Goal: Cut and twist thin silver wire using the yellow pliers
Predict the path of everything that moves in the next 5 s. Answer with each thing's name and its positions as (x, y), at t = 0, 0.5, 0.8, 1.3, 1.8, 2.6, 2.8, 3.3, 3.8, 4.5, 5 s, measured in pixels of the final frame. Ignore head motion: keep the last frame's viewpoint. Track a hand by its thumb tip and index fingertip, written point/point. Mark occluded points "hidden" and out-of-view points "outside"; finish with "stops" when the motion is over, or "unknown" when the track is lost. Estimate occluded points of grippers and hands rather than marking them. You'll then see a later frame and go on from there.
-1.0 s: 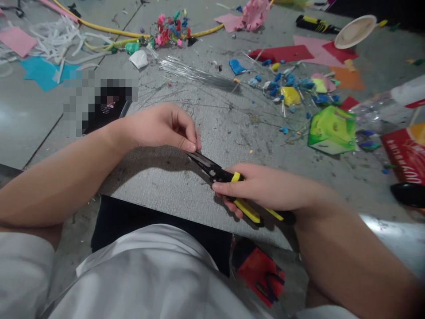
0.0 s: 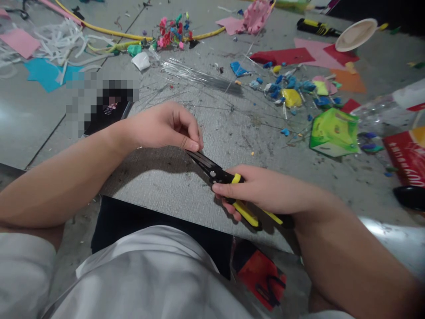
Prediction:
yellow and black pliers: (232, 181) (233, 181) (232, 180) (233, 180) (233, 182) (234, 180) (235, 179) (232, 182) (234, 180) (238, 181) (243, 146)
thin silver wire strand: (220, 106) (223, 101) (223, 103) (225, 104) (231, 113) (234, 107) (232, 103) (232, 109) (226, 101) (216, 101) (196, 40)
left hand: (208, 150)/(195, 152) (206, 153)/(195, 151) (212, 155)/(195, 150) (206, 151)/(198, 151) (207, 149)/(203, 152) (213, 160)/(195, 151) (216, 153)/(195, 147) (211, 160)/(195, 151) (220, 155)/(194, 150) (219, 154)/(194, 146) (214, 117)/(188, 114)
right hand: (198, 194)/(221, 202) (197, 192)/(224, 204) (197, 198)/(222, 202) (196, 195)/(222, 202) (199, 189)/(224, 200) (206, 185)/(226, 198) (196, 188)/(223, 199) (206, 187)/(224, 198) (196, 191)/(223, 204) (201, 187)/(224, 201) (226, 154)/(237, 149)

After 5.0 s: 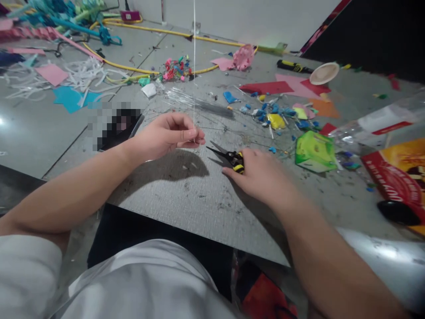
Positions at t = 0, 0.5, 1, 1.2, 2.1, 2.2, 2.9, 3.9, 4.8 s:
thin silver wire strand: (195, 84) (203, 122) (219, 125) (223, 115) (223, 127) (224, 128) (208, 128) (204, 153) (195, 147)
left hand: (209, 138)/(189, 134) (215, 156)/(199, 152) (219, 165)/(203, 162) (217, 165)/(203, 160) (212, 172)/(205, 165) (210, 173)/(205, 166) (212, 178)/(201, 169) (216, 176)/(202, 165) (210, 169)/(201, 161)
right hand: (222, 168)/(232, 164) (204, 158)/(206, 169) (197, 166)/(201, 172) (198, 164)/(203, 171) (200, 164)/(208, 175) (200, 166)/(207, 175) (200, 171)/(204, 179) (197, 168)/(202, 175) (198, 162)/(205, 170)

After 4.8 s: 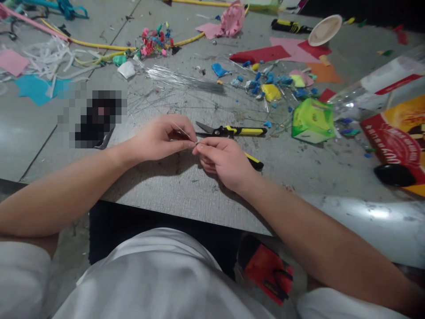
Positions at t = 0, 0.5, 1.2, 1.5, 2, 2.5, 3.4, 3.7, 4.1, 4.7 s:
thin silver wire strand: (182, 130) (186, 140) (190, 158) (182, 174) (177, 172) (170, 174) (178, 181) (177, 182) (187, 176) (198, 145)
left hand: (200, 152)/(190, 145) (200, 149)/(190, 147) (203, 148)/(202, 142) (206, 146)/(201, 141) (203, 151)/(202, 142) (212, 142)/(195, 146) (210, 146)/(193, 151) (211, 148)/(192, 151) (207, 145)/(195, 147) (199, 132)/(189, 139)
right hand: (187, 146)/(195, 154) (189, 147)/(193, 156) (198, 128)/(206, 143) (197, 129)/(208, 142) (200, 132)/(206, 144) (197, 137)/(196, 142) (191, 146)/(189, 153) (192, 147)/(188, 155) (198, 144)/(189, 149) (200, 146)/(192, 145)

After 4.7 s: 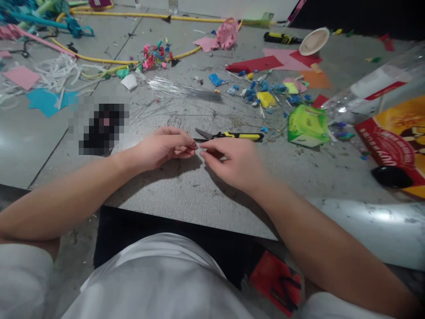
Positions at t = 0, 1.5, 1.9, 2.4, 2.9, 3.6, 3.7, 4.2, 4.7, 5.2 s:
left hand: (199, 139)/(190, 145) (215, 151)/(195, 154) (218, 146)/(196, 154) (218, 146)/(196, 151) (220, 146)/(199, 151) (214, 150)/(197, 155) (213, 156)/(196, 159) (205, 156)/(194, 156) (198, 164)/(191, 164) (200, 159)/(193, 158)
right hand: (200, 152)/(192, 151) (207, 148)/(200, 155) (210, 148)/(198, 154) (209, 149)/(198, 154) (209, 147)/(203, 156) (207, 153)/(203, 160) (206, 157)/(204, 165) (203, 151)/(201, 159) (197, 159)/(197, 165) (199, 153)/(200, 159)

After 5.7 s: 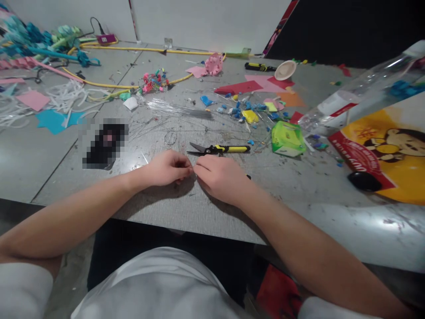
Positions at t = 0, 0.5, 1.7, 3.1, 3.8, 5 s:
thin silver wire strand: (193, 169) (196, 165) (177, 154) (161, 145) (167, 140) (167, 134)
left hand: (191, 175)/(186, 178) (195, 171)/(189, 170) (177, 159)/(167, 162) (154, 156)/(153, 157) (177, 133)/(165, 129) (172, 125)/(156, 120)
right hand: (197, 169)/(196, 178) (199, 165)/(197, 172) (205, 156)/(200, 166) (202, 157)/(197, 163) (170, 152)/(165, 157) (169, 159)/(164, 161)

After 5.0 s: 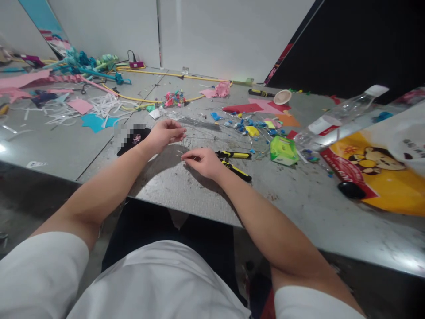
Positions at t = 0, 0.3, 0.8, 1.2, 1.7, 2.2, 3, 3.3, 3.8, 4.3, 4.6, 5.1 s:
thin silver wire strand: (184, 138) (183, 133) (189, 138) (186, 137) (184, 133) (183, 136) (193, 150) (193, 151) (191, 152) (192, 140) (189, 140) (166, 112)
left hand: (188, 132)/(177, 127) (188, 131)/(179, 126) (191, 139)/(187, 136) (190, 136)/(183, 134) (187, 136)/(182, 134) (186, 136)/(182, 134) (192, 149)/(191, 149) (196, 152)/(192, 151) (197, 155)/(191, 153) (194, 145)/(188, 142) (193, 142)/(186, 138) (170, 110)/(161, 110)
right hand: (183, 160)/(178, 161) (181, 158)/(179, 158) (183, 157)/(182, 158) (200, 150)/(196, 152) (188, 169)/(190, 169) (160, 201)/(159, 204) (192, 135)/(199, 141) (190, 136)/(199, 140) (188, 137)/(199, 140) (186, 149)/(192, 148) (178, 160)/(190, 156) (182, 188)/(183, 181)

